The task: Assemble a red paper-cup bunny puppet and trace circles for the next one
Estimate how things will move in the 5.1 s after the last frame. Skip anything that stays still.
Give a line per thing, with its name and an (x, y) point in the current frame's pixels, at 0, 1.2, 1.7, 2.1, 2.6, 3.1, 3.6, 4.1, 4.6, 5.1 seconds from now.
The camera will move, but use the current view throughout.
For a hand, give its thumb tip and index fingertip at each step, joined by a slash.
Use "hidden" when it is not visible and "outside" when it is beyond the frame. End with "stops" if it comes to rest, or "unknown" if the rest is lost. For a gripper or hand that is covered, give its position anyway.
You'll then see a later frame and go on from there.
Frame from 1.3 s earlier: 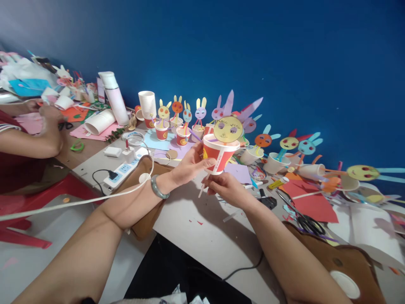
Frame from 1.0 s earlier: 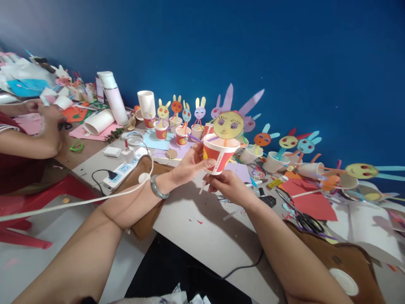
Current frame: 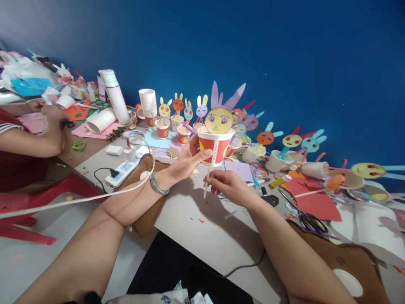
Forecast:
red paper-cup bunny puppet with yellow face and purple ears: (215, 147) (218, 152) (221, 154) (218, 152) (221, 154) (220, 155) (221, 157) stops
left hand: (214, 152)/(216, 138) (218, 156)/(218, 137) (217, 158)/(216, 138) (217, 158)/(216, 135) (219, 160)/(220, 141) (219, 162)/(220, 138) (223, 167)/(226, 148) (227, 166)/(227, 150) (227, 166)/(222, 163) (227, 167)/(226, 154)
right hand: (205, 178)/(205, 186) (205, 181)/(205, 186) (205, 178)/(206, 183) (205, 181)/(206, 186) (206, 181)/(206, 185) (206, 185)/(207, 188) (237, 156)/(236, 156) (241, 151)/(240, 155) (241, 150)/(242, 154) (243, 147)/(245, 152)

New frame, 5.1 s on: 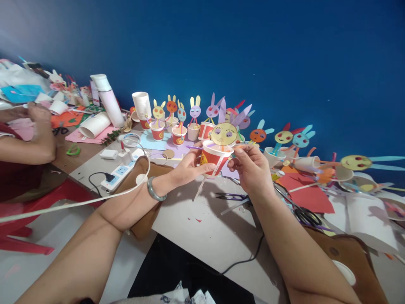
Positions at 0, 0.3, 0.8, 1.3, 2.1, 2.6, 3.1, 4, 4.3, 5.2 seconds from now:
red paper-cup bunny puppet with yellow face and purple ears: (215, 159) (214, 163) (213, 165) (215, 164) (215, 169) (212, 170) (211, 175) (212, 175) (212, 174) (207, 161)
left hand: (219, 165)/(219, 153) (205, 148)/(217, 148) (204, 152)/(213, 146) (200, 146)/(213, 147) (205, 154)/(211, 153) (204, 157)/(204, 157) (206, 154)/(210, 156) (222, 183)/(214, 158) (222, 182)/(217, 156) (210, 162)/(205, 139)
right hand: (234, 146)/(237, 151) (232, 146)/(236, 151) (230, 147)/(234, 152) (237, 146)/(240, 151) (234, 149)/(237, 153) (229, 152)/(231, 156) (225, 155)/(229, 158) (215, 162)/(215, 162) (215, 161)/(215, 164) (219, 156)/(219, 156)

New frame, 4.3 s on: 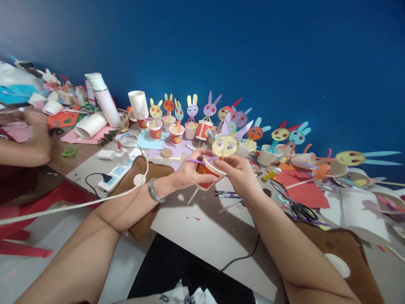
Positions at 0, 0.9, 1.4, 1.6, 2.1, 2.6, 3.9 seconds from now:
red paper-cup bunny puppet with yellow face and purple ears: (210, 172) (205, 160) (205, 160) (206, 163) (206, 165) (206, 163) (203, 161)
left hand: (220, 181)/(214, 154) (208, 161)/(202, 138) (210, 159)/(204, 138) (214, 161)/(211, 148) (215, 165)/(213, 146) (212, 164)/(210, 142) (213, 170)/(208, 155)
right hand: (212, 159)/(213, 163) (217, 154)/(217, 155) (220, 153)/(223, 157) (224, 150)/(226, 153) stops

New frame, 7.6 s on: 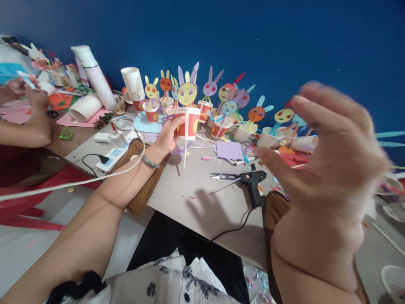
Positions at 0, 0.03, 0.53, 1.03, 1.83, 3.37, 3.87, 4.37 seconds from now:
red paper-cup bunny puppet with yellow face and purple ears: (187, 122) (187, 122) (193, 128) (191, 127) (187, 122) (192, 141) (189, 140) (188, 137)
small yellow paper circle: (187, 154) (187, 154) (187, 154) (187, 154) (192, 155) (214, 203) (200, 189) hidden
left hand: (188, 117)/(188, 117) (187, 116)/(187, 116) (195, 126)/(196, 122) (195, 122)/(194, 120) (185, 111)/(187, 114) (197, 133)/(194, 137) (196, 131)/(192, 136) (195, 130)/(191, 133)

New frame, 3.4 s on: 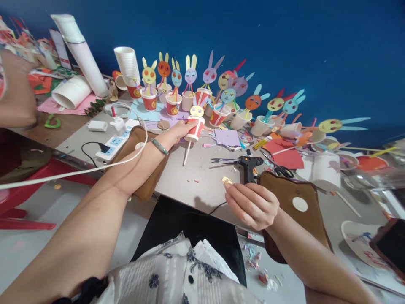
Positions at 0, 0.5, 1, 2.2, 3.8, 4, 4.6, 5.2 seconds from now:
small yellow paper circle: (227, 181) (207, 172) hidden (198, 175) stops
lavender paper square: (227, 138) (227, 138) (227, 138) (244, 117) (227, 134) (228, 134) (222, 136) (222, 136)
right hand: (228, 198)/(224, 205) (207, 182)/(205, 186) (200, 181)/(197, 184) (251, 126)/(249, 121) (232, 143)/(232, 143) (232, 145)/(233, 143) unknown

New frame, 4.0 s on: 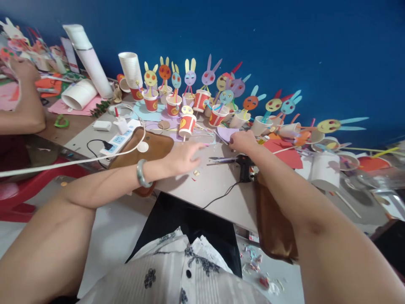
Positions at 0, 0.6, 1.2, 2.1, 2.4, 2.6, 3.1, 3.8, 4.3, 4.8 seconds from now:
small yellow paper circle: (196, 173) (196, 173) (196, 173) (196, 173) (196, 173) (196, 173) hidden hidden (204, 176) (206, 172)
left hand: (200, 158)/(207, 148) (193, 194)/(194, 177) (192, 175)/(197, 172) (194, 172)/(192, 174) (190, 184)/(185, 177) (189, 182)/(186, 174) (196, 175)/(194, 176) (196, 174)/(197, 177) (204, 174)/(205, 172) (204, 172)/(207, 173)

